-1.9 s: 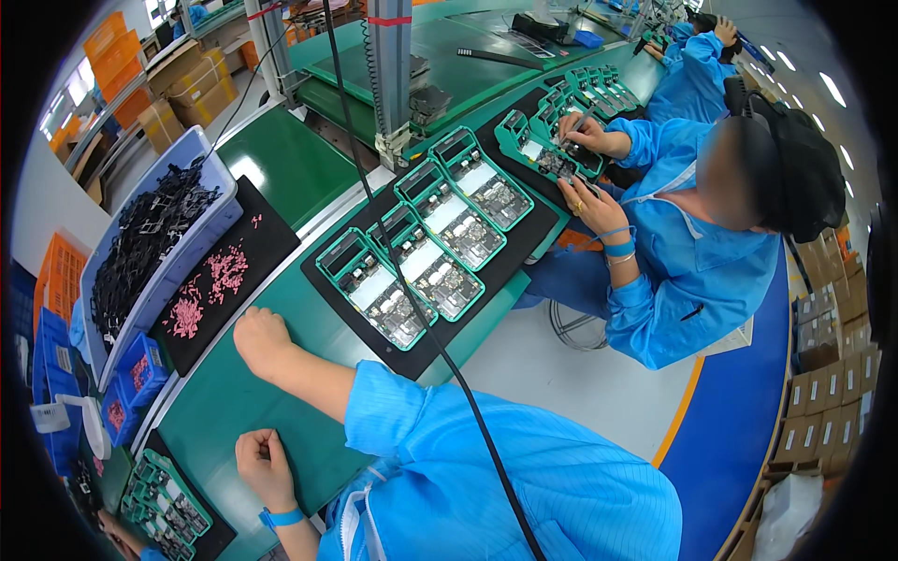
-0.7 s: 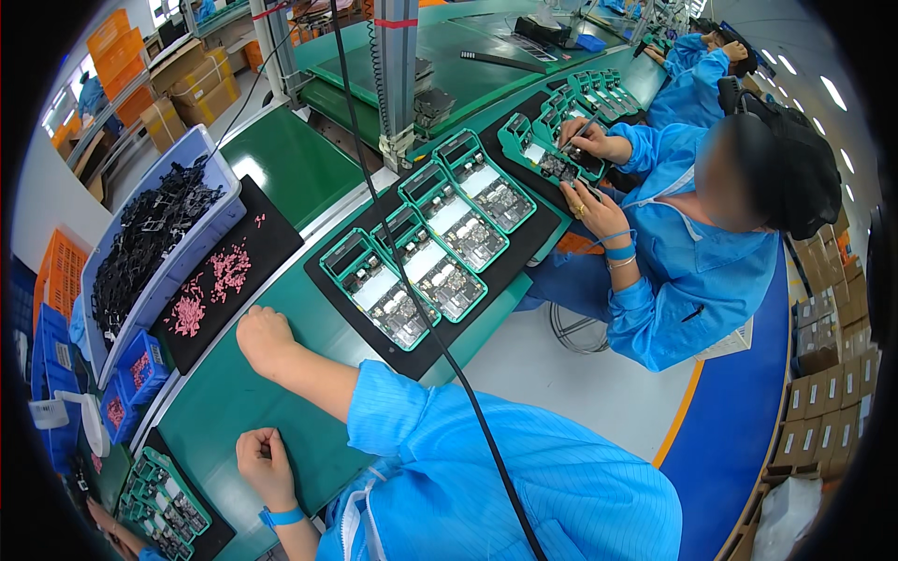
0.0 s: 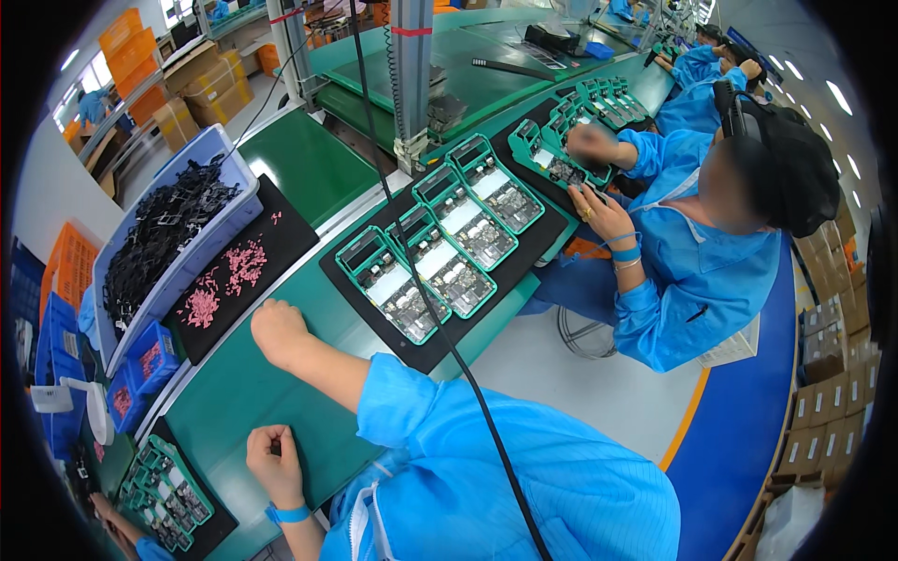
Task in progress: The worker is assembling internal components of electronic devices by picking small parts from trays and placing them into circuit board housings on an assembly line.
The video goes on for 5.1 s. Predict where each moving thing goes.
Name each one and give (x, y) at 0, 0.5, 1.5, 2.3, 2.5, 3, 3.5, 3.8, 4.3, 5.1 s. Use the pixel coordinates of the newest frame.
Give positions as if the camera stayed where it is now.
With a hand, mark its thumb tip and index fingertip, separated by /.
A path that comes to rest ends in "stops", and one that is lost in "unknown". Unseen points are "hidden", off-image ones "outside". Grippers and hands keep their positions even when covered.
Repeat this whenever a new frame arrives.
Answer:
black tray with four green circuit board housings: (168, 496) (168, 496) (212, 495) (318, 450) (313, 440) (302, 449) stops
left hand: (285, 433)/(284, 437) (290, 515)/(286, 516) (182, 547)/(183, 544) (382, 556)/(386, 549) (402, 540)/(406, 533) outside (194, 475)/(188, 475) (250, 411)/(247, 410) (266, 399)/(263, 400) (269, 415)/(266, 413)
right hand: (268, 333)/(269, 326) (324, 327)/(327, 326) (251, 493)/(256, 492) (282, 323)/(287, 319) (275, 328)/(278, 323) (265, 348)/(263, 346) (264, 349)/(264, 347) (267, 357)/(267, 356) (269, 355)/(259, 351) (261, 353)/(252, 351)

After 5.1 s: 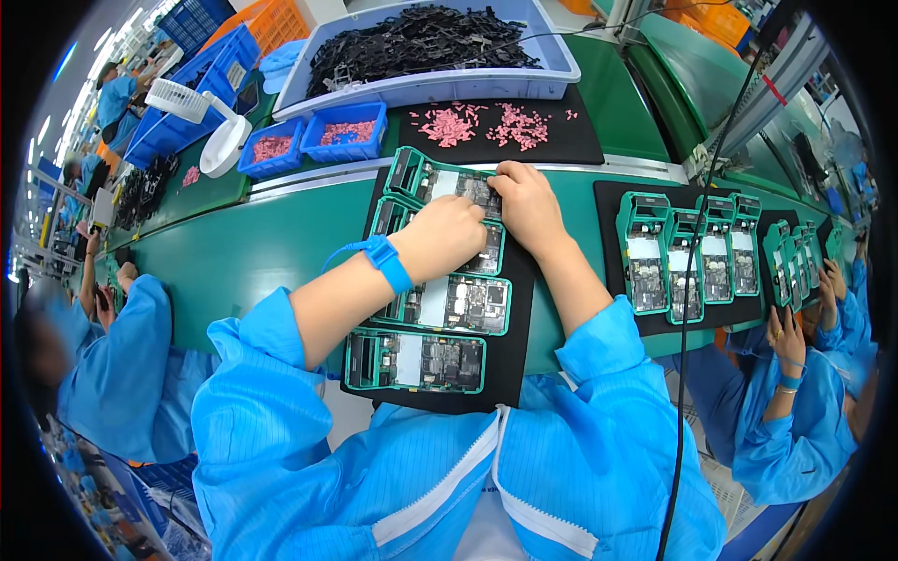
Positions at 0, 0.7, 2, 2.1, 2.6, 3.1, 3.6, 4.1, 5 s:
left hand: (468, 242)/(465, 240) (434, 142)/(431, 139) (494, 154)/(490, 151) (493, 160)/(491, 157) (470, 260)/(467, 257) (482, 291)/(477, 288) (478, 303)/(469, 302) (469, 307)/(467, 305) (466, 302)/(472, 294)
right hand: (503, 191)/(495, 183) (531, 152)/(540, 153) unknown

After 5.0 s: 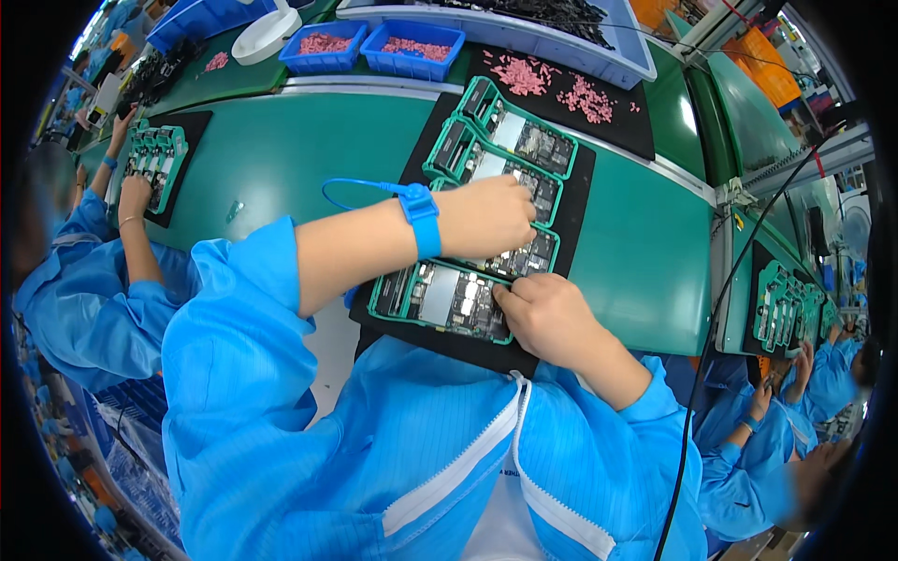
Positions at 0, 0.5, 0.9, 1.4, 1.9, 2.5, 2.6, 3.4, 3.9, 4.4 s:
left hand: (510, 241)/(516, 234) (497, 76)/(500, 74) (499, 79)/(500, 75) (535, 81)/(526, 77) (537, 152)/(533, 150) (533, 145)/(537, 143) (534, 143)/(538, 140) (526, 155)/(533, 155) (520, 155)/(545, 151) (316, 214)/(334, 177)
right hand: (509, 314)/(499, 295) (542, 101)/(545, 97) (551, 96)/(556, 94) (573, 121)/(575, 118) (581, 182)/(585, 179) (585, 182)/(587, 180) (584, 183)/(587, 181) (583, 185)/(587, 184) (544, 202)/(547, 201) (533, 213)/(533, 210)

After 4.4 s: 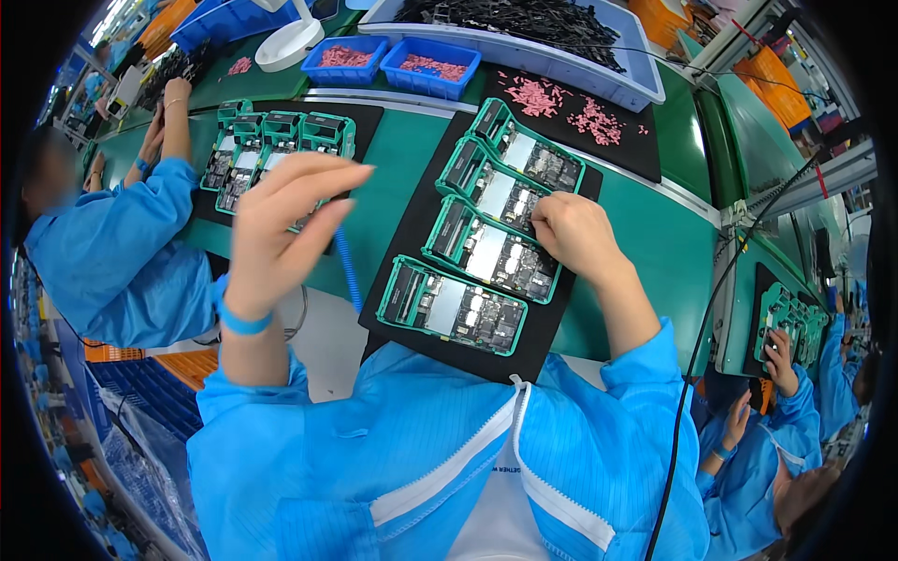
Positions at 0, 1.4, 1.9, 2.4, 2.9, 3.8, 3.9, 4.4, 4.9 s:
black tray with four green circuit board housings: (487, 236) (532, 249) (651, 278) (689, 289) (709, 294) stops
black tray with four green circuit board housings: (281, 165) (332, 158) (276, 157) (339, 200) (481, 233) stops
left hand: (342, 206)/(363, 173) (247, 122)/(230, 119) (230, 116)/(214, 121) (230, 175)/(239, 185) (407, 329)/(424, 329) (315, 223)/(309, 212) (498, 74)/(493, 66) (555, 106)/(554, 104) (553, 106)/(550, 99)
right hand: (544, 223)/(545, 220) (625, 187)/(630, 181) (739, 332)/(737, 328) (746, 343)/(754, 348) (696, 326)/(717, 314) (553, 112)/(557, 110) (566, 115)/(571, 113) (601, 143)/(604, 149) (589, 164)/(595, 167)

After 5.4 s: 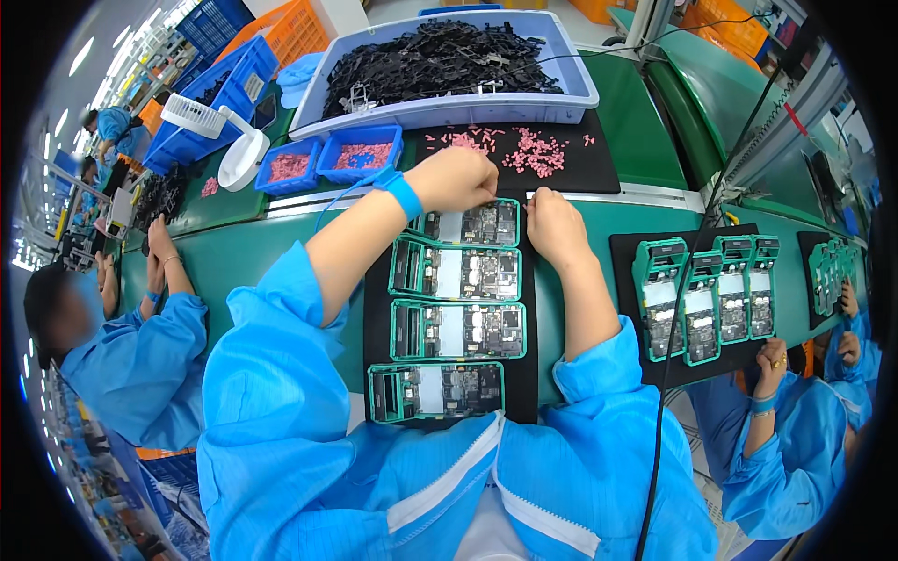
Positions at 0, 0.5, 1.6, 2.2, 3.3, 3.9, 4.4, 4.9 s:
left hand: (485, 197)/(482, 193) (485, 221)/(483, 220) (480, 238)/(483, 232) (482, 242)/(482, 232) (500, 152)/(499, 150) (500, 155)/(498, 151) (491, 158)/(488, 156) (490, 171)/(488, 170)
right hand: (528, 205)/(538, 205) (532, 210)/(536, 210) (501, 283)/(505, 283) (501, 285)/(497, 283) (541, 168)/(544, 166) (550, 170)/(555, 169) (557, 169)/(559, 168) (549, 199)/(551, 198)

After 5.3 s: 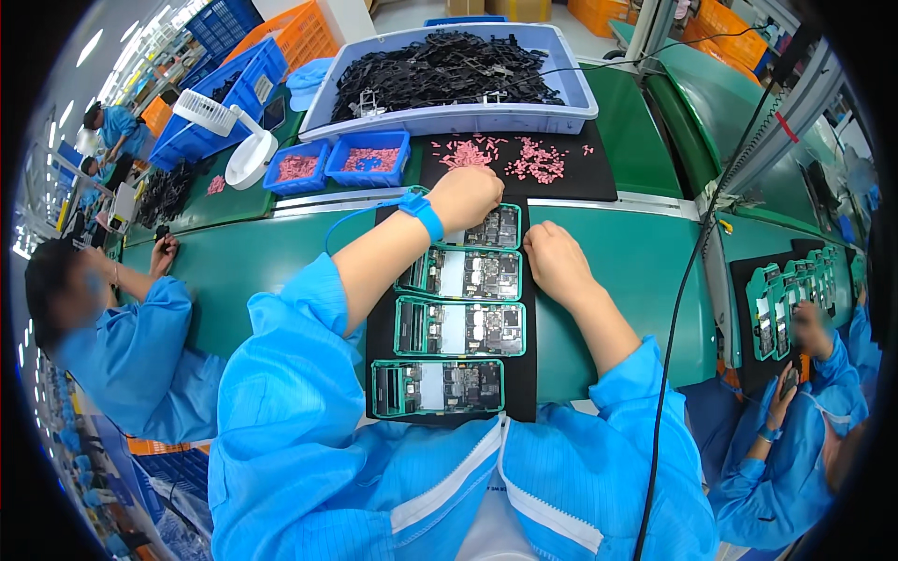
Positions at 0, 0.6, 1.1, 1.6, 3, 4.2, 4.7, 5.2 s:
left hand: (489, 204)/(489, 202) (491, 218)/(488, 217) (485, 222)/(485, 220) (484, 220)/(487, 218) (497, 163)/(491, 162) (487, 299)/(483, 296) (493, 307)/(487, 306) (486, 330)/(481, 326)
right hand: (532, 247)/(533, 245) (517, 257)/(519, 255) (507, 260)/(505, 256) (501, 264)/(500, 260) (549, 176)/(551, 172) (532, 267)/(534, 267) (531, 266)/(533, 266) (538, 287)/(540, 285)

